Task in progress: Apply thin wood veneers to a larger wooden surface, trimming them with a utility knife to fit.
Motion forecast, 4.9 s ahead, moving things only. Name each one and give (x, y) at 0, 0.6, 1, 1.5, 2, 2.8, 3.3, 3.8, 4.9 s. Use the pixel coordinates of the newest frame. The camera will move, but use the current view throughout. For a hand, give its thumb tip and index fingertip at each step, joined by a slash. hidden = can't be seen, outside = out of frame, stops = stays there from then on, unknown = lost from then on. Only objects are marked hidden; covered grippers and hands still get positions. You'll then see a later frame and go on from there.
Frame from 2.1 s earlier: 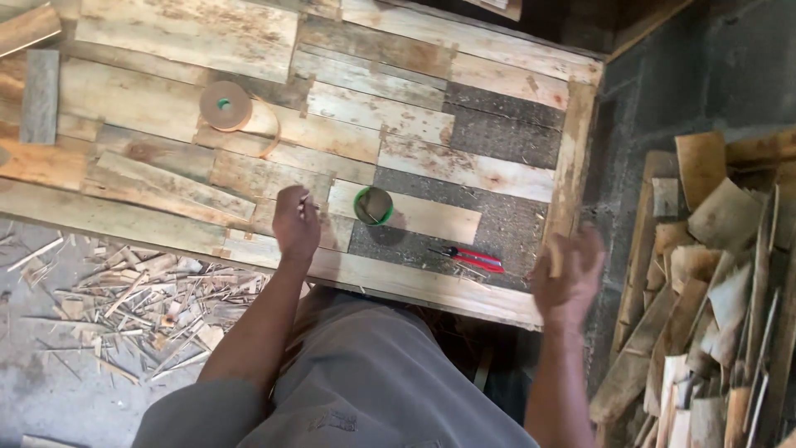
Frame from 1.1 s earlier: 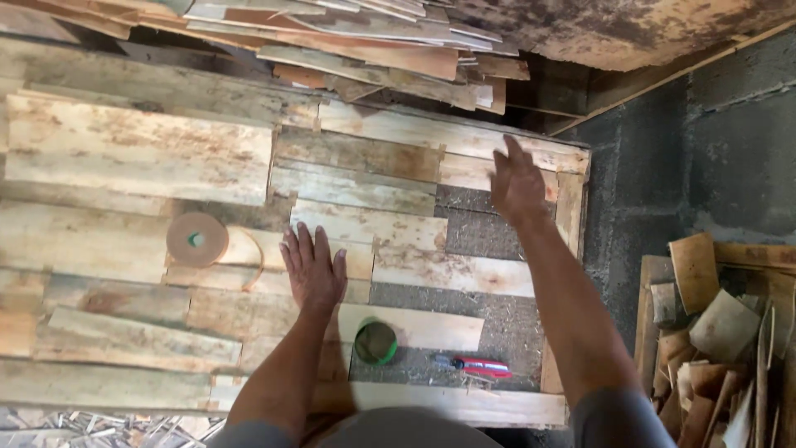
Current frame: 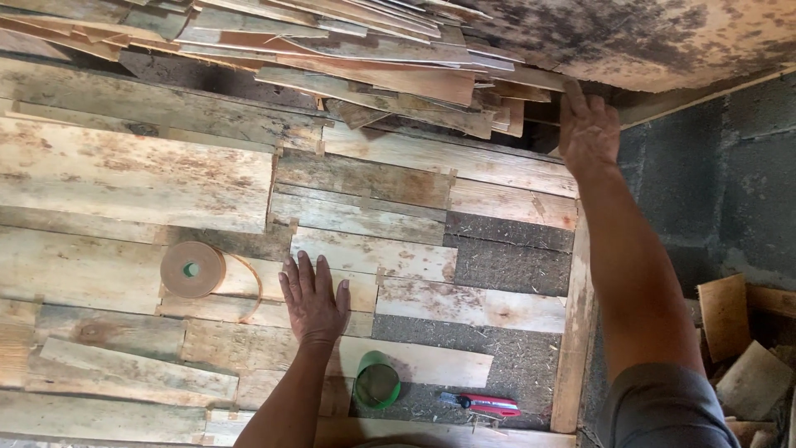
long pale veneer strip: (520, 77) (541, 83) (560, 85) (650, 107) (748, 167) (468, 329) (440, 306) (506, 356) (522, 346)
green plastic cup with sponge: (377, 383) (377, 383) (377, 383) (377, 383) (377, 383) (377, 383) (377, 383) (377, 383) (398, 377)
left hand: (345, 281)/(318, 256) (345, 282)/(318, 255) (345, 284)/(317, 257) (341, 285)/(313, 259) (348, 293)/(312, 263) (282, 331)/(281, 322) (283, 338)/(281, 331) (349, 331)/(350, 335) (413, 404)/(385, 370)
right hand: (570, 124)/(566, 94) (562, 115)/(582, 92) (578, 110)/(584, 104) (739, 152)/(746, 148) outside (574, 316)/(566, 307) (521, 377)/(517, 365) (501, 349)/(512, 314) (509, 337)/(507, 311)

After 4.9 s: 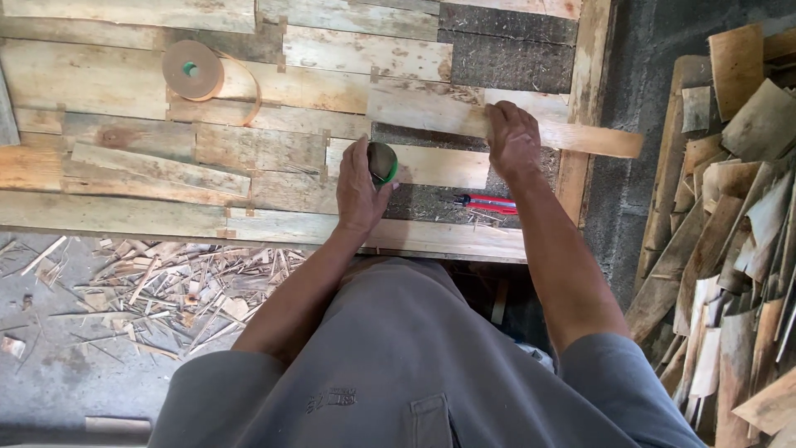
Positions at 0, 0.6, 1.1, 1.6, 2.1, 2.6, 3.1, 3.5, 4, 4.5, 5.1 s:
long pale veneer strip: (498, 124) (503, 133) (497, 133) (493, 134) (492, 134) (490, 137) (488, 139) (494, 140) (492, 145) stops
green plastic cup with sponge: (379, 163) (373, 162) (313, 142) (273, 138) (275, 139) (268, 139) stops
left hand: (394, 183)/(363, 135) (388, 183)/(348, 129) (338, 158)/(275, 114) (298, 150)/(230, 115) (311, 152)/(248, 123) (385, 188)/(383, 154) stops
right hand: (489, 137)/(488, 107) (493, 138)/(491, 116) (491, 140)/(488, 116) (488, 140)/(481, 119) (486, 139)/(479, 121) (484, 138)/(478, 122) (489, 143)/(475, 125) (526, 151)/(518, 126) (523, 151)/(518, 134) stops

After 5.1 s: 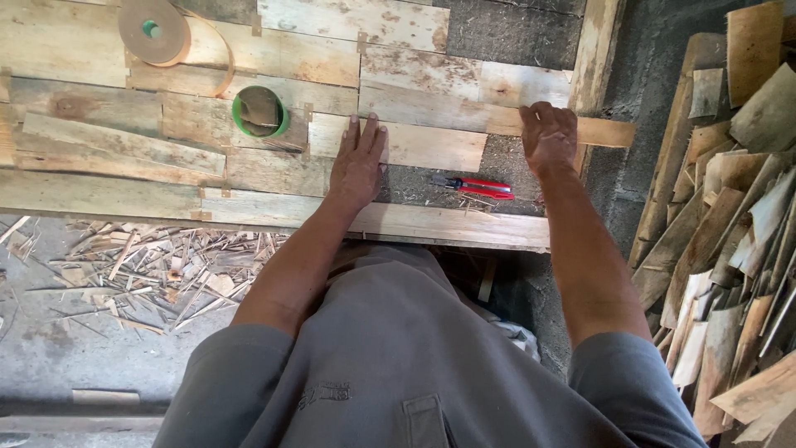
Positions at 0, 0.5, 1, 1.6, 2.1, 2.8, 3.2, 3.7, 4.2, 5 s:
red utility knife: (479, 187) (479, 187) (472, 188) (484, 176) (477, 153) (495, 162) (540, 141) (575, 120) (574, 116) (576, 114)
left hand: (380, 166)/(382, 127) (379, 165)/(380, 125) (377, 166)/(379, 124) (375, 161)/(376, 121) (374, 160)/(370, 121) (374, 163)/(368, 121) (378, 163)/(376, 120) (379, 157)/(380, 116) (383, 134)/(369, 95) (370, 114)/(345, 80)
right hand: (528, 127)/(521, 109) (505, 152)/(499, 148) (467, 189)/(466, 180) (479, 184)/(488, 169) (471, 165)/(488, 151) (487, 174)/(496, 175) (539, 148)/(548, 135) (562, 138)/(570, 109) stops

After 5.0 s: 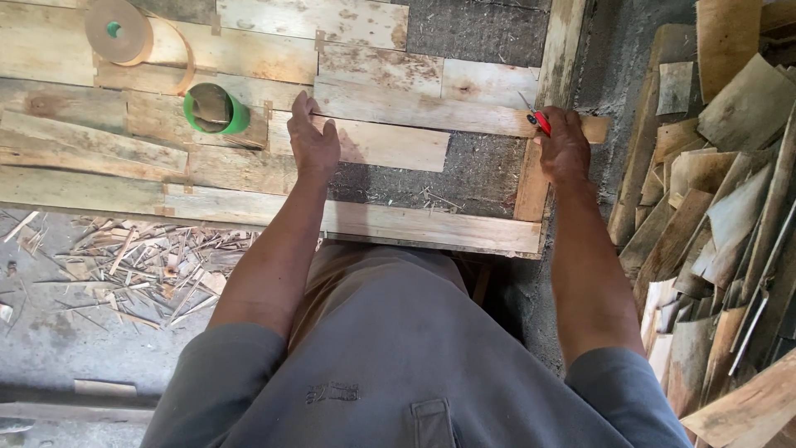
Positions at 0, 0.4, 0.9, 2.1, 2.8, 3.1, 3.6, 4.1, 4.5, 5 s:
red utility knife: (540, 121) (533, 122) (577, 125) (552, 140) (551, 138) (550, 136) (548, 133) (546, 135) (545, 140) (545, 147)
left hand: (330, 125)/(301, 91) (338, 130)/(312, 101) (386, 137)/(372, 106) (521, 154)/(538, 119) (523, 154)/(541, 118) (521, 154)/(537, 122) (522, 157)/(536, 125) (519, 157)/(535, 125) (518, 155)/(534, 125) (516, 151)/(536, 122)
right hand: (536, 139)/(542, 113) (533, 138)/(540, 108) (568, 142)/(579, 122) (549, 166)/(567, 133) (546, 165)/(561, 130) (544, 167)/(562, 130) (546, 170)/(557, 128) (550, 172)/(555, 128) (555, 182)/(558, 138) (543, 186)/(553, 144)

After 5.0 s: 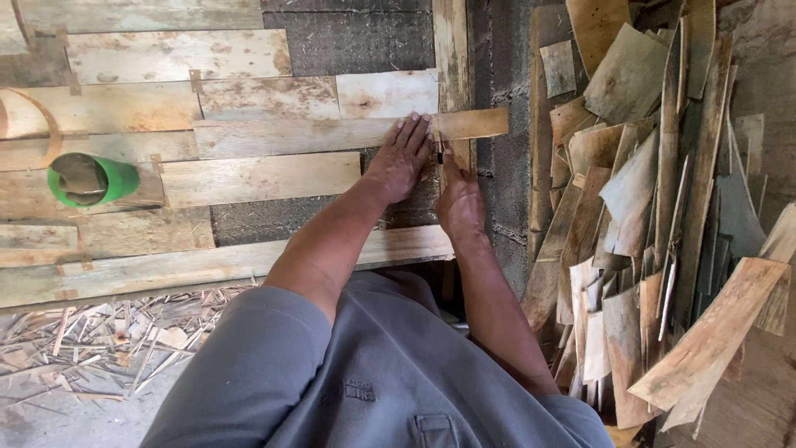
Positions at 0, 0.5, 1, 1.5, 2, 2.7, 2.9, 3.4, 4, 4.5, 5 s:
red utility knife: (442, 158) (442, 176) (444, 148) (441, 141) (442, 156) (474, 166) (504, 128) (503, 109) (462, 117) (500, 164) (474, 155)
short tan veneer offcut: hidden hidden hidden hidden hidden hidden hidden hidden (441, 120) (453, 173) (415, 207)
right hand: (449, 196)/(449, 153) (445, 202)/(449, 165) (451, 167)/(455, 132) (448, 181)/(450, 132) (451, 189)/(448, 147) (471, 176)/(476, 162) (491, 140)/(503, 128) (494, 127)/(493, 113) (460, 128)/(460, 107) (488, 167)/(491, 153) (469, 175)/(478, 154)

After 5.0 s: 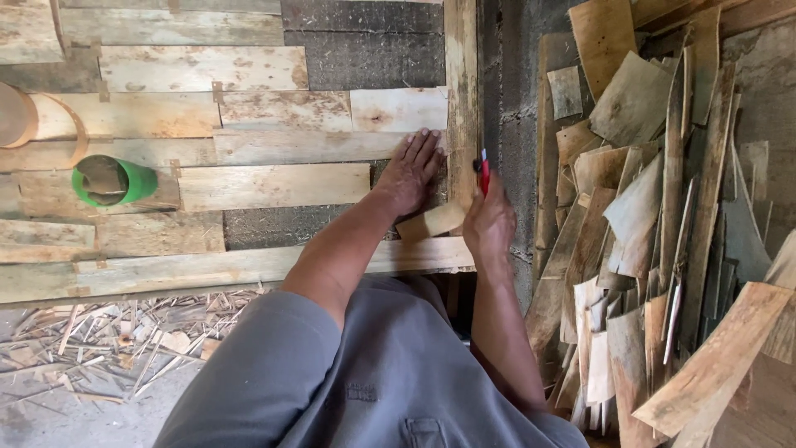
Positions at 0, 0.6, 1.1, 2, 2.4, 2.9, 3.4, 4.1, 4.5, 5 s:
long pale veneer strip: (330, 147) (330, 147) (330, 147) (330, 147) (330, 147) (330, 147) (332, 150) (316, 159) stops
red utility knife: (484, 172) (453, 162) (450, 160) (449, 190) (476, 180) (479, 142) (469, 143) stops
left hand: (434, 184)/(441, 145) (435, 185)/(440, 147) (435, 184)/(439, 146) (425, 182)/(441, 148) (428, 184)/(441, 147) (421, 182)/(416, 135) (276, 171)/(246, 150) (284, 201)/(260, 172) (251, 195)/(223, 175) (248, 198)/(224, 175)
right hand: (478, 191)/(488, 170) (460, 179)/(463, 150) (460, 176)/(458, 148) (460, 211)/(456, 178) (470, 212)/(465, 176) (467, 171)/(462, 144) (453, 167)/(452, 145) (453, 169)/(442, 148) (453, 163)/(464, 151) (453, 162)/(457, 150)

